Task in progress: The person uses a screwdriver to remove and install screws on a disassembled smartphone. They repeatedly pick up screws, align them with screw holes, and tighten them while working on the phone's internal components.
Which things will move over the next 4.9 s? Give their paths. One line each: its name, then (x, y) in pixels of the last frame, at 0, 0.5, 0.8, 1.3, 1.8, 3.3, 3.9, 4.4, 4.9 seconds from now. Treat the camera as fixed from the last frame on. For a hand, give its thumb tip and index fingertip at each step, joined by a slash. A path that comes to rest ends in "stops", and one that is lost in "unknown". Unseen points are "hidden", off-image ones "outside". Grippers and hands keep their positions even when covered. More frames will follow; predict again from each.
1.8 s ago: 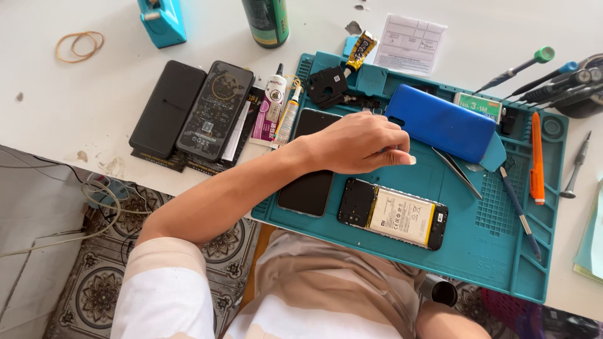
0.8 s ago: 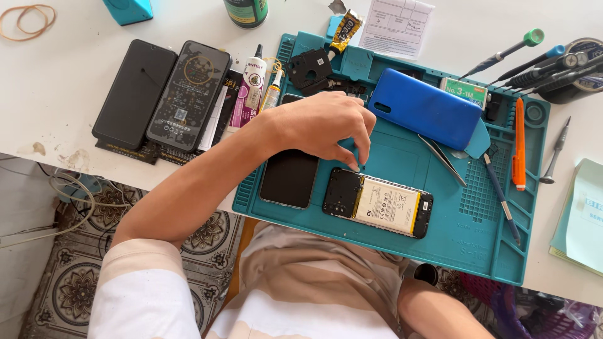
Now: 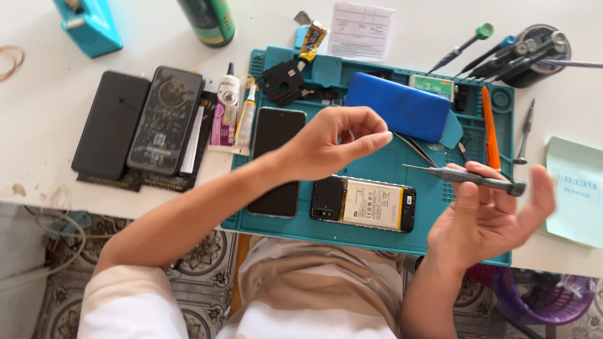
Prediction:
grey precision screwdriver: (468, 178) (445, 166) (444, 175) (442, 175) (443, 176) (453, 191) stops
left hand: (387, 143)/(384, 144) (383, 140)/(383, 154) (384, 145)/(389, 159) (383, 143)/(385, 157) (385, 145)/(388, 155) (391, 158)/(391, 164) stops
right hand: (466, 180)/(530, 178) (466, 170)/(475, 151) (454, 181)/(484, 176) (448, 180)/(485, 176) (448, 182)/(486, 181) (452, 196)/(505, 211) (452, 196)/(510, 217) stops

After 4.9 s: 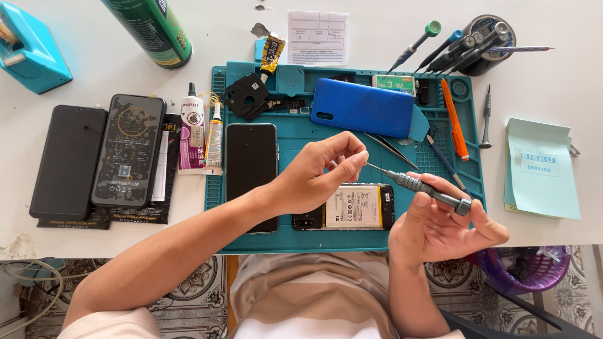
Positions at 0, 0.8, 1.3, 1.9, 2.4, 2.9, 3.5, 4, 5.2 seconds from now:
opened smartphone with exposed battery: (343, 207) (343, 207) (343, 207) (343, 207) (343, 207) (343, 207) (343, 207) (343, 207) (352, 175)
grey precision screwdriver: (421, 187) (426, 200) (438, 210) (418, 220) (418, 221) (412, 220) hidden hidden (493, 185)
left hand: (364, 159)/(360, 167) (369, 188)/(369, 182) (369, 236)/(374, 204) (360, 246)/(378, 193) (362, 245)/(373, 195) (367, 243)/(371, 214) (371, 230)/(368, 208) (370, 226)/(365, 202) (369, 196)/(350, 163)
right hand: (424, 194)/(477, 208) (417, 202)/(484, 204) (433, 212)/(470, 192) (409, 223)/(432, 208) (409, 227)/(431, 214) (410, 227)/(450, 210) (477, 309)/(561, 311) (462, 305)/(508, 301) (504, 191)/(556, 184)

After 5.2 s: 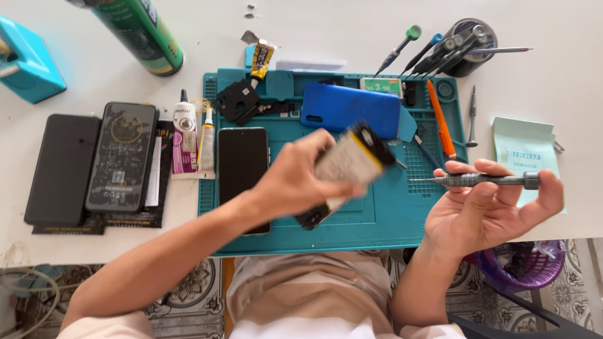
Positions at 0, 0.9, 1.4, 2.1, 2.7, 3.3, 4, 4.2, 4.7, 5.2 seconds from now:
opened smartphone with exposed battery: (343, 174) (323, 165) (321, 162) (321, 164) (321, 172) (319, 165) stops
grey precision screwdriver: (479, 180) (411, 87) (390, 97) (387, 100) (363, 100) stops
left hand: (359, 194)/(341, 163) (338, 152)/(332, 128) (336, 146)/(324, 125) (336, 148)/(326, 124) (337, 150)/(329, 133) (329, 139)/(320, 129) (327, 136)/(321, 129) stops
right hand: (488, 185)/(538, 177) (409, 83)/(443, 57) (387, 98)/(418, 77) (379, 103)/(408, 82) (362, 110)/(368, 73) (367, 110)/(369, 79) (357, 111)/(378, 79) (359, 111)/(377, 79) (358, 103)/(365, 80) (365, 107)/(375, 87)

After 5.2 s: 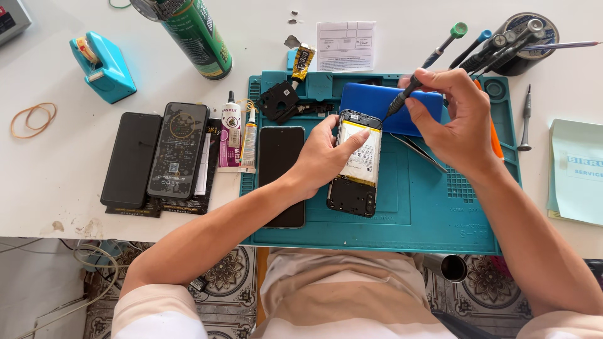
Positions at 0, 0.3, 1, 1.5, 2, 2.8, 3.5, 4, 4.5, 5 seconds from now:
opened smartphone with exposed battery: (355, 163) (354, 163) (374, 140) (364, 130) (380, 168) (368, 214) stops
grey precision screwdriver: (401, 97) (400, 96) (421, 83) hidden hidden hidden (366, 168) (381, 143) (393, 130) (390, 117)
left hand: (366, 132)/(360, 127) (365, 132)/(360, 127) (360, 118)/(358, 106) (340, 126)/(362, 93) (312, 104)/(350, 113) (352, 114)/(339, 120) (330, 180)/(333, 165) (336, 172)/(333, 169) (348, 126)/(345, 122) (345, 101)/(339, 108)
right hand: (407, 105)/(418, 84) (405, 107)/(420, 84) (427, 90)/(461, 74) (370, 153)/(384, 94) (383, 205)/(388, 151) (374, 239)/(375, 192) (364, 214)/(376, 179) (384, 150)/(381, 125) (383, 139)/(394, 128) (401, 125)/(409, 116)

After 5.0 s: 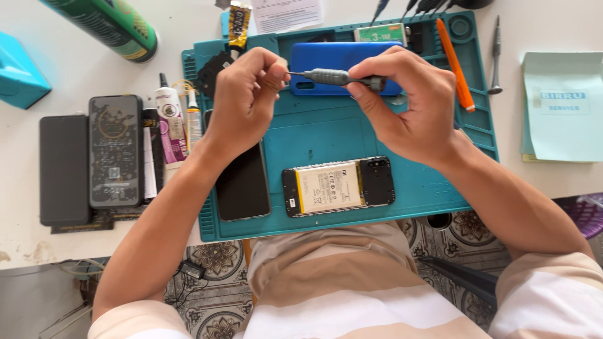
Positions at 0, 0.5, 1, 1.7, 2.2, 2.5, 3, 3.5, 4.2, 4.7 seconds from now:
grey precision screwdriver: (336, 77) (334, 78) (335, 78) (336, 78) (338, 81) (336, 101) (316, 155) (314, 157) (311, 160) hidden
left hand: (285, 65)/(282, 75) (285, 65)/(283, 75) (284, 66)/(282, 75) (282, 65)/(282, 80) (290, 72)/(287, 81) (285, 89)/(302, 86) (307, 106)/(307, 103) stops
right hand: (351, 85)/(357, 73) (349, 85)/(355, 73) (351, 82)/(358, 75) (353, 82)/(361, 76) (351, 83)/(362, 77) (343, 106)/(351, 93) (316, 164)/(320, 146) (314, 169)/(318, 152) (313, 174)/(311, 152) (305, 192)/(279, 169)

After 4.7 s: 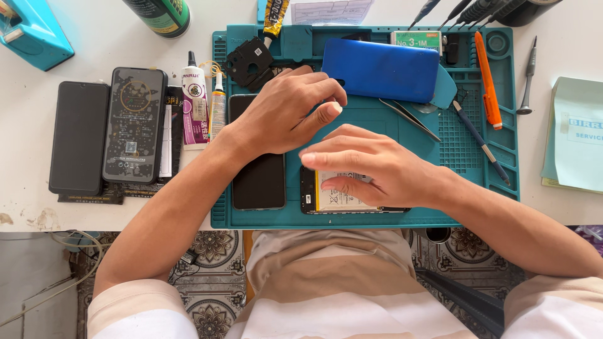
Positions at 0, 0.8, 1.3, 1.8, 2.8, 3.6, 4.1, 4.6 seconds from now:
grey precision screwdriver: hidden hidden hidden (321, 162) (339, 136) (323, 162) (322, 164) (323, 169)
tiny black screw: hidden hidden hidden hidden (330, 154) (315, 207) stops
right hand: (327, 191)/(308, 164) (333, 179)/(313, 164) (337, 170)/(317, 162) (330, 175)/(321, 155) (339, 144)/(338, 121) (322, 174)/(325, 137) (320, 173)/(325, 137) (322, 180)/(326, 144)

